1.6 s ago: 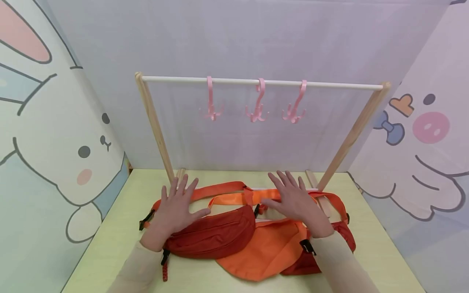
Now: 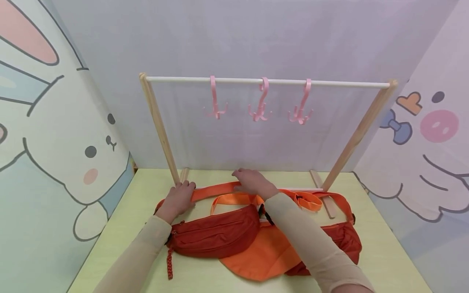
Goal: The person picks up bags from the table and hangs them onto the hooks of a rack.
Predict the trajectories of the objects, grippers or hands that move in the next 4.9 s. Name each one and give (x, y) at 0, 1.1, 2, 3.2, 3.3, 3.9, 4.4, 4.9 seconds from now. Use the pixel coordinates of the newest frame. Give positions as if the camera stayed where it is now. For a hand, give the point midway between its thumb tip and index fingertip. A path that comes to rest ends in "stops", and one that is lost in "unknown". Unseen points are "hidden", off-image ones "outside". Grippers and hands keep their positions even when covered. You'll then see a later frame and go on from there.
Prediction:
dark red waist bag with orange strap: (216, 234) (216, 233) (216, 234) (214, 230) (216, 227) (218, 197) (219, 186) (220, 181)
left hand: (193, 199) (192, 198) (192, 178) (186, 161) (185, 158) (186, 134) (187, 107) (189, 96)
right hand: (232, 186) (240, 186) (243, 179) (235, 161) (236, 158) (241, 139) (242, 122) (240, 115)

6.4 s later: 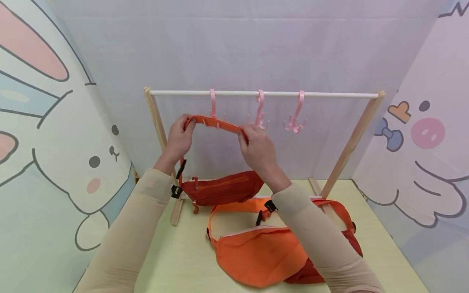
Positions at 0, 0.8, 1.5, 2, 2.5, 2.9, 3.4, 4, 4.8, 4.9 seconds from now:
left hand: (195, 119) (194, 134) (194, 144) (192, 146) (190, 147) (192, 150) (211, 165) (236, 190) (243, 201) (243, 201)
right hand: (238, 131) (236, 138) (235, 144) (243, 147) (254, 155) (262, 162) (270, 171) (274, 190) (275, 198) (275, 199)

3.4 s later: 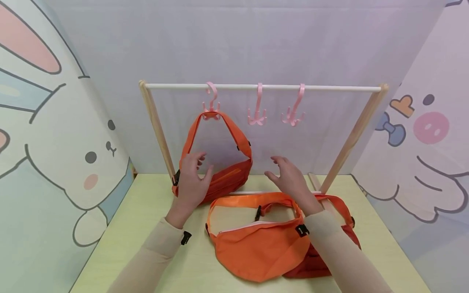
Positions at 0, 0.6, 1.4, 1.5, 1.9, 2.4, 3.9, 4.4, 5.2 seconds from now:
left hand: (209, 161) (235, 186) (242, 197) (242, 197) (243, 198) (248, 197) (255, 183) (250, 171) (250, 164)
right hand: (269, 167) (273, 186) (274, 194) (274, 195) (274, 198) (275, 197) (269, 180) (270, 173) (256, 161)

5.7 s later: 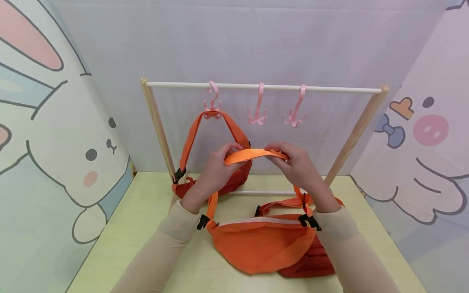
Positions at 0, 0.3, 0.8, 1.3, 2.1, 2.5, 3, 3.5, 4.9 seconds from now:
bright orange waist bag: (262, 244) (258, 238) (252, 216) (250, 203) (250, 200) stops
left hand: (245, 158) (244, 151) (239, 134) (238, 117) (237, 112) (237, 119) (237, 130) (234, 142) (229, 155)
right hand: (266, 156) (272, 147) (278, 132) (278, 116) (276, 115) (274, 120) (272, 126) (270, 133) (276, 146)

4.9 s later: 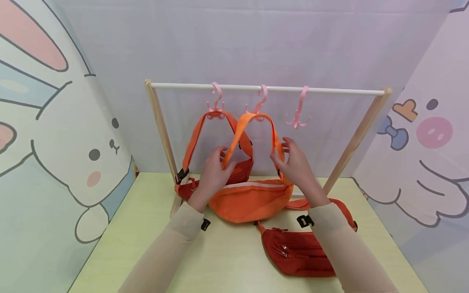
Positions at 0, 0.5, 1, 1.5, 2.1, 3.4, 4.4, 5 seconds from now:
left hand: (231, 156) (229, 161) (237, 169) (251, 183) (267, 200) (266, 212) (262, 207) (272, 198)
right hand: (278, 147) (288, 159) (301, 175) (309, 190) (313, 206) (317, 215) (323, 199) (314, 191)

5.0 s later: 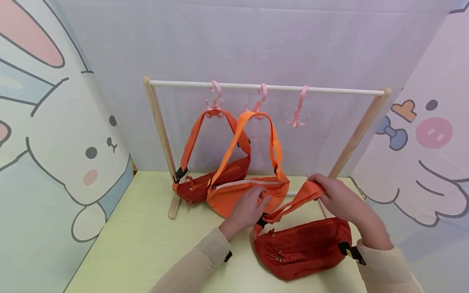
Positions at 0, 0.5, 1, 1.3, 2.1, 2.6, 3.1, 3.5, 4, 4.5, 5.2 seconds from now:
dark red waist bag with orange strap: (303, 247) (294, 246) (287, 245) (286, 244) (273, 237) (270, 222) (277, 208) (283, 200) (285, 184) stops
left hand: (271, 197) (292, 202) (287, 201) (276, 192) (263, 180) (266, 174) (271, 164) (270, 151) (266, 137) (265, 134) (264, 139)
right hand: (313, 191) (298, 189) (287, 186) (292, 184) (292, 178) (303, 167) (315, 149) (324, 130) (329, 106) (327, 104) (319, 112)

